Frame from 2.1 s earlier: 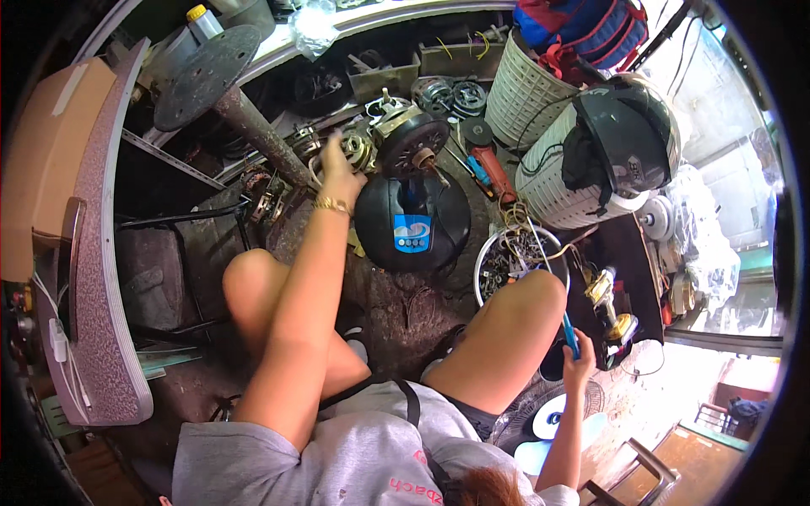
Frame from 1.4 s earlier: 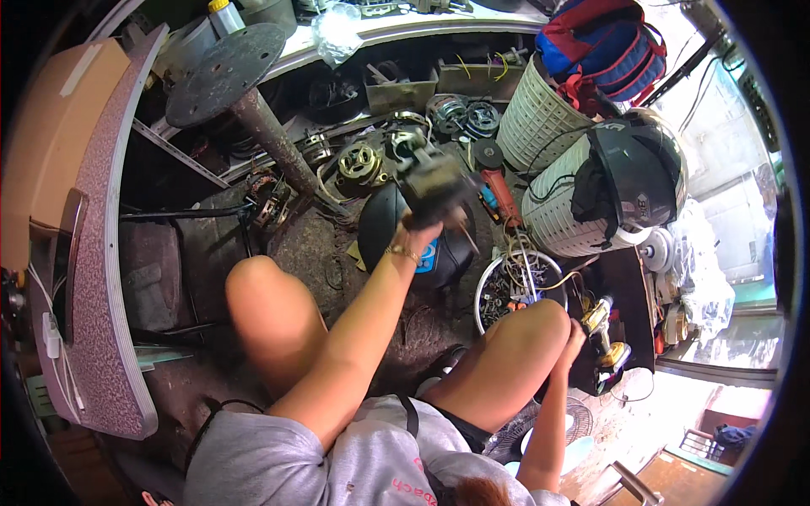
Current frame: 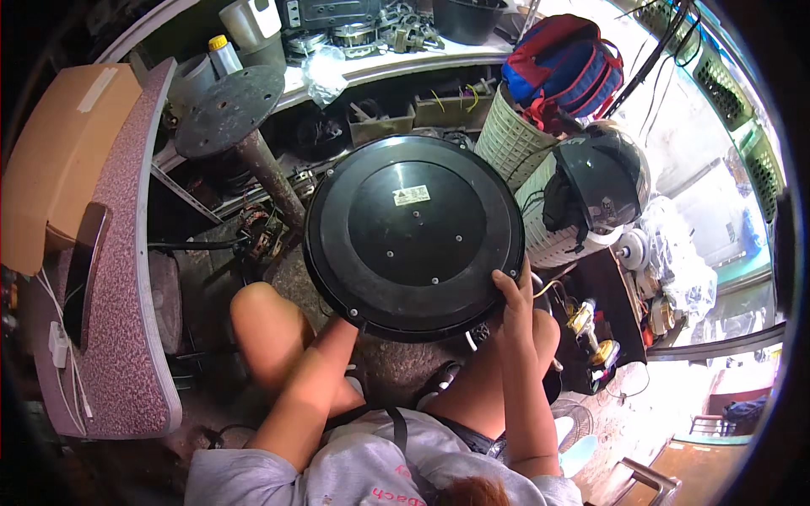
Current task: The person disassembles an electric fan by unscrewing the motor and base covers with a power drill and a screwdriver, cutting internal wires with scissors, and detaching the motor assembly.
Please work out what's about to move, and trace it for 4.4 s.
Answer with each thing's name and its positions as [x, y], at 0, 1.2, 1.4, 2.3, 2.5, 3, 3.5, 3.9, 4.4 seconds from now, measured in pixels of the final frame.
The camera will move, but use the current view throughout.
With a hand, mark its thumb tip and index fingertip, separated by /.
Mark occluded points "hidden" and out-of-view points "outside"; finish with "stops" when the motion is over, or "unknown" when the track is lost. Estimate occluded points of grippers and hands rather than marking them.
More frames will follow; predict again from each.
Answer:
black round fan base with stand: [413, 240] [385, 305] [418, 313] [412, 319] [414, 322] [416, 320] [418, 320] [421, 317] [411, 315]
round base cover with white label: [415, 233] [390, 306] [423, 315] [420, 323] [421, 323] [422, 322] [424, 324] [431, 320] [417, 320]
yellow and black cordless drill: [587, 329] [584, 318] [587, 325] [566, 248] [521, 221] [495, 207] [485, 190] [501, 183] [582, 283]
left hand: [372, 254]/[376, 239] [281, 300]/[285, 278] [347, 308]/[327, 253] [382, 229]/[386, 204] [385, 228]/[386, 204] [389, 227]/[389, 209] [397, 230]/[389, 196] [394, 225]/[393, 206] [380, 196]/[374, 193]
right hand: [495, 276]/[513, 243] [571, 333]/[579, 317] [585, 337]/[597, 314] [564, 264]/[562, 223] [511, 234]/[505, 198] [483, 226]/[478, 190] [485, 221]/[479, 195] [486, 221]/[478, 195] [551, 299]/[547, 246]

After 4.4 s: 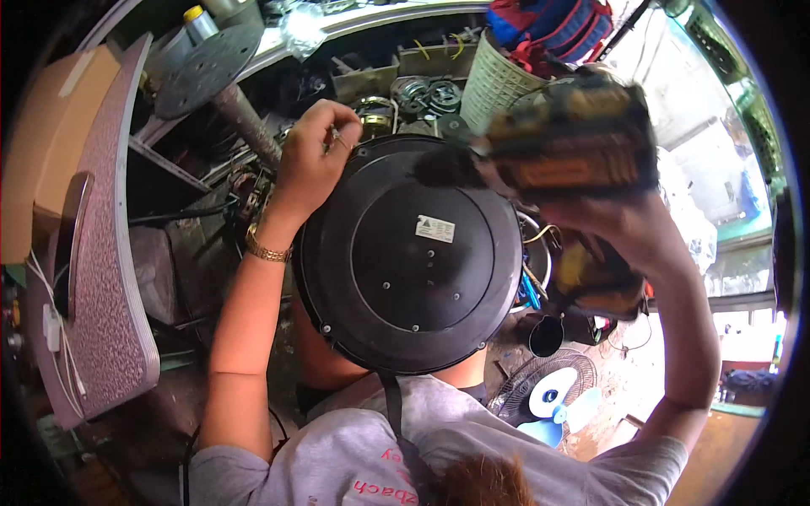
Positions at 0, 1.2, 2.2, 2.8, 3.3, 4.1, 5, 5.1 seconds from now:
yellow and black cordless drill: [572, 152] [546, 240] [577, 320] [562, 333] [553, 349] [609, 214] [595, 181] [599, 181]
left hand: [359, 129]/[353, 128] [424, 248]/[424, 245] [434, 250]/[432, 245] [443, 294]/[455, 294] [443, 303]/[452, 293] [501, 182]/[506, 183] [494, 190]/[499, 190] [497, 193]/[501, 191]
right hand: [545, 212]/[536, 159] [533, 298]/[528, 252] [562, 371]/[566, 337] [546, 376]/[549, 338] [533, 382]/[545, 322] [594, 254]/[593, 212] [576, 220]/[565, 170] [579, 221]/[567, 172]

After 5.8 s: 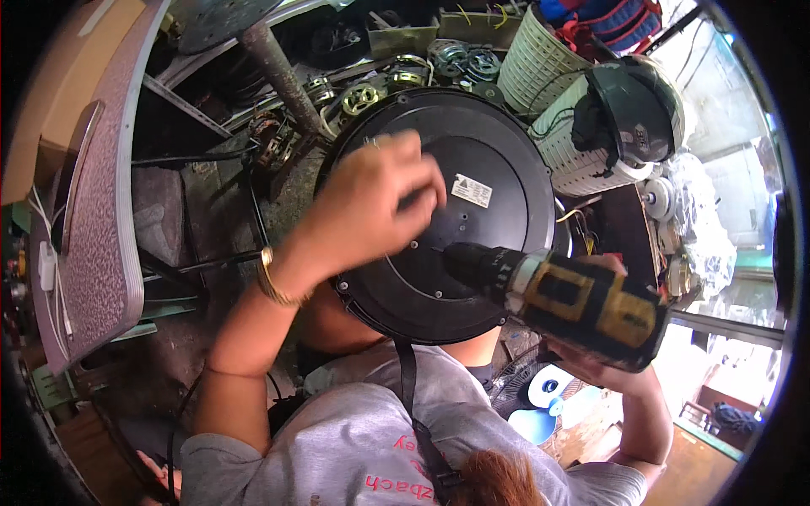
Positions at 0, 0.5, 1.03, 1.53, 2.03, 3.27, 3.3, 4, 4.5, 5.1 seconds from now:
yellow and black cordless drill: [580, 304] [567, 306] [566, 311] [580, 312] [575, 363] [590, 399] [587, 399] [581, 406] [575, 391] [619, 391]
left hand: [442, 200]/[442, 193] [420, 258]/[420, 239] [421, 264]/[423, 242] [423, 255]/[421, 243] [376, 198]/[378, 204] [477, 300]/[442, 287] [483, 287]/[451, 283] [504, 326]/[504, 319] [504, 323]/[505, 317] [424, 303]/[413, 306]
right hand: [563, 354]/[579, 289] [533, 346]/[557, 277] [526, 344]/[538, 279] [534, 364]/[556, 294] [533, 399]/[557, 345] [558, 421]/[589, 383] [557, 422]/[587, 383] [557, 421]/[571, 389] [553, 413]/[581, 371] [581, 410]/[612, 362]

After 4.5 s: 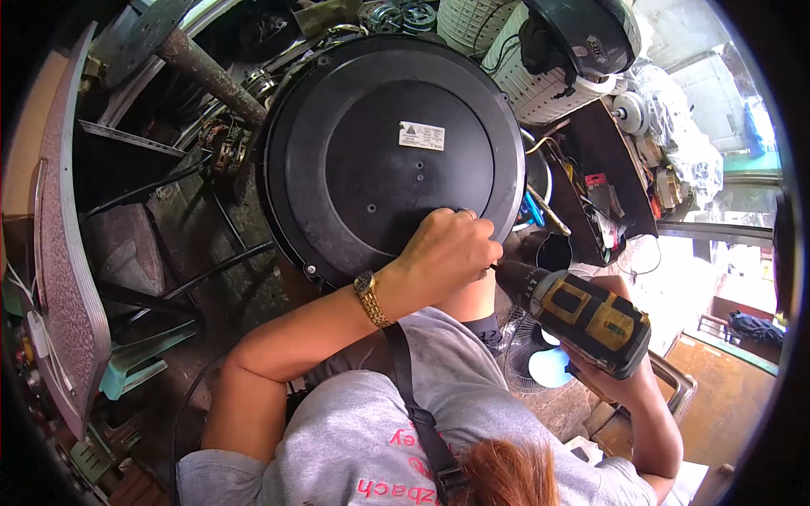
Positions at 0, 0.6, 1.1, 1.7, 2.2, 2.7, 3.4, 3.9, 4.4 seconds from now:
round base cover with white label: [404, 167] [404, 167] [424, 163] [421, 161] [423, 160] [409, 163] [407, 174] [407, 174] [400, 164]
yellow and black cordless drill: [585, 319] [629, 311] [507, 361] [497, 364] [507, 361] [494, 339] [638, 240] [561, 223] [552, 201]
left hand: [490, 263]/[490, 256] [388, 258]/[379, 264] [348, 275]/[303, 242] [365, 274]/[312, 247] [360, 266]/[315, 246] [356, 271]/[308, 251] [228, 247]/[242, 260] [264, 257]/[266, 250] [286, 114]/[285, 100]
right hand: [566, 347]/[585, 295] [594, 338]/[615, 279] [462, 389]/[480, 311] [468, 387]/[456, 302] [476, 383]/[464, 296] [446, 366]/[441, 279] [609, 267]/[629, 229] [541, 219]/[542, 186] [510, 117]/[507, 108]

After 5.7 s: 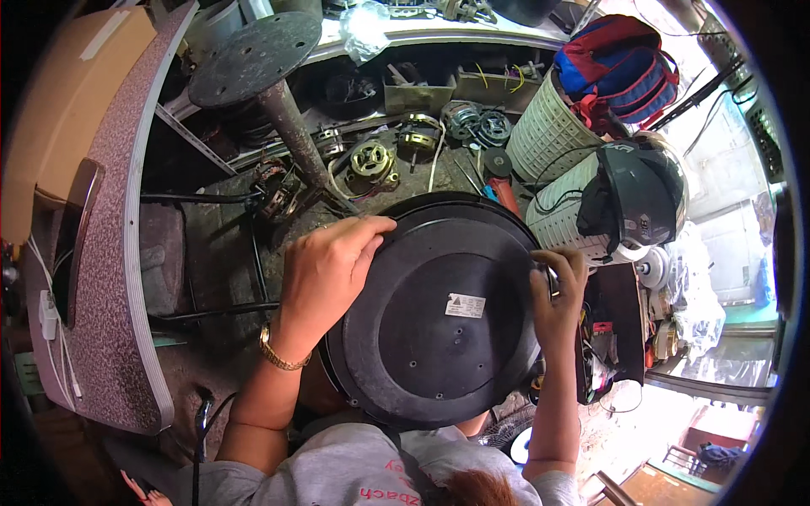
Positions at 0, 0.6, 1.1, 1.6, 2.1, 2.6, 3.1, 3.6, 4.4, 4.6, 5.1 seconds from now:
black round fan base with stand: [433, 311] [434, 310] [436, 313] [436, 313] [436, 313] [474, 327] [463, 328] [457, 317] stops
round base cover with white label: [442, 321] [444, 321] [500, 350] [561, 322] [582, 311] stops
bunch of small screws: hidden hidden hidden [282, 231] [298, 231] [351, 234] [387, 236] hidden hidden hidden hidden
cream-sleeved wire bundle: hidden hidden [413, 283] [413, 283] [413, 283] [413, 283] [413, 283] [413, 283] [487, 301] [489, 296] [441, 247]
left hand: [374, 237]/[384, 225] [378, 242]/[388, 227] [291, 203]/[312, 186] [256, 210]/[267, 193] [288, 218]/[290, 212] [367, 201]/[388, 212] [368, 197]/[389, 215] [321, 176]/[337, 161] [413, 300]/[424, 294] [461, 334]/[478, 335] [460, 323]/[456, 310]
right hand: [534, 273]/[537, 258] [475, 242]/[465, 207] [584, 281]/[592, 239] [619, 345]/[622, 333] [563, 333]/[580, 310] [547, 385]/[556, 372] [550, 360]/[554, 351] [535, 374]/[540, 367] [544, 327]/[531, 335] [552, 319]/[539, 327] [507, 297]/[506, 285]

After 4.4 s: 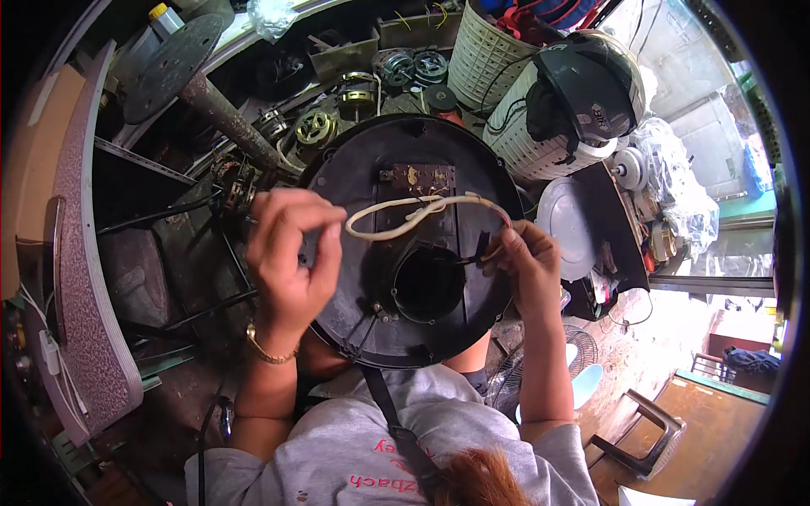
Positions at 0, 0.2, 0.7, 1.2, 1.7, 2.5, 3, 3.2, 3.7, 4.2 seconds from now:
cream-sleeved wire bundle: [424, 209] [416, 198] [365, 169] [381, 156] [398, 136] [350, 186] [354, 109] [336, 102] [348, 111] [348, 113]
dark blue-handled scissors: hidden hidden hidden hidden hidden hidden [497, 213] [498, 208] [556, 225] [581, 269]
left hand: [340, 220]/[345, 209] [401, 246]/[417, 241] [413, 244]/[405, 232] [416, 229]/[410, 218] [415, 218]/[416, 193] [356, 260]/[349, 256] [367, 168]/[362, 160] [349, 155]/[344, 149] [356, 172]/[354, 167] [373, 173]/[369, 174]
right hand: [505, 229]/[494, 242] [504, 213]/[494, 227] [437, 194]/[437, 185] [476, 211]/[466, 204] [430, 200]/[433, 189] [502, 268]/[501, 260] [497, 226]/[498, 226] [499, 232]/[503, 231] [567, 218]/[566, 216] [604, 224]/[597, 216]

